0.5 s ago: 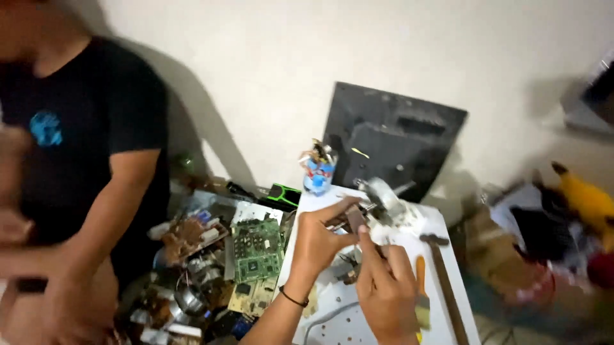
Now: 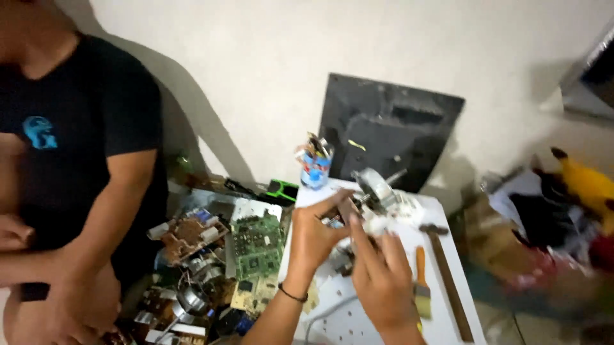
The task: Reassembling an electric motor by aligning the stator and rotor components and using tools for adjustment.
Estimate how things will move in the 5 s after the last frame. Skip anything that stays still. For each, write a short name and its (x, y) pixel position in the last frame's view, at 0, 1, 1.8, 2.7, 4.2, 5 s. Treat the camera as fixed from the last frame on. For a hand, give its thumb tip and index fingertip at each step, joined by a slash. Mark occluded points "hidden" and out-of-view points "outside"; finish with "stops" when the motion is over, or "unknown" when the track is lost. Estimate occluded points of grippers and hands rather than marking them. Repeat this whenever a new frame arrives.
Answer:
motor rotor with silver end housing: (359, 200) (368, 222) (363, 195) (354, 172) (360, 179) (363, 179)
flat metal file: (351, 217) (390, 256) (393, 215) (372, 192) (367, 204) (384, 207)
left hand: (354, 230)/(351, 191) (367, 247)/(353, 195) (367, 211)/(360, 199) (359, 196)/(346, 158) (353, 200)/(350, 167) (366, 210)/(351, 167)
right hand: (362, 245)/(351, 220) (390, 270)/(393, 253) (398, 221)/(395, 208) (379, 202)/(374, 184) (366, 224)/(357, 199) (390, 219)/(385, 203)

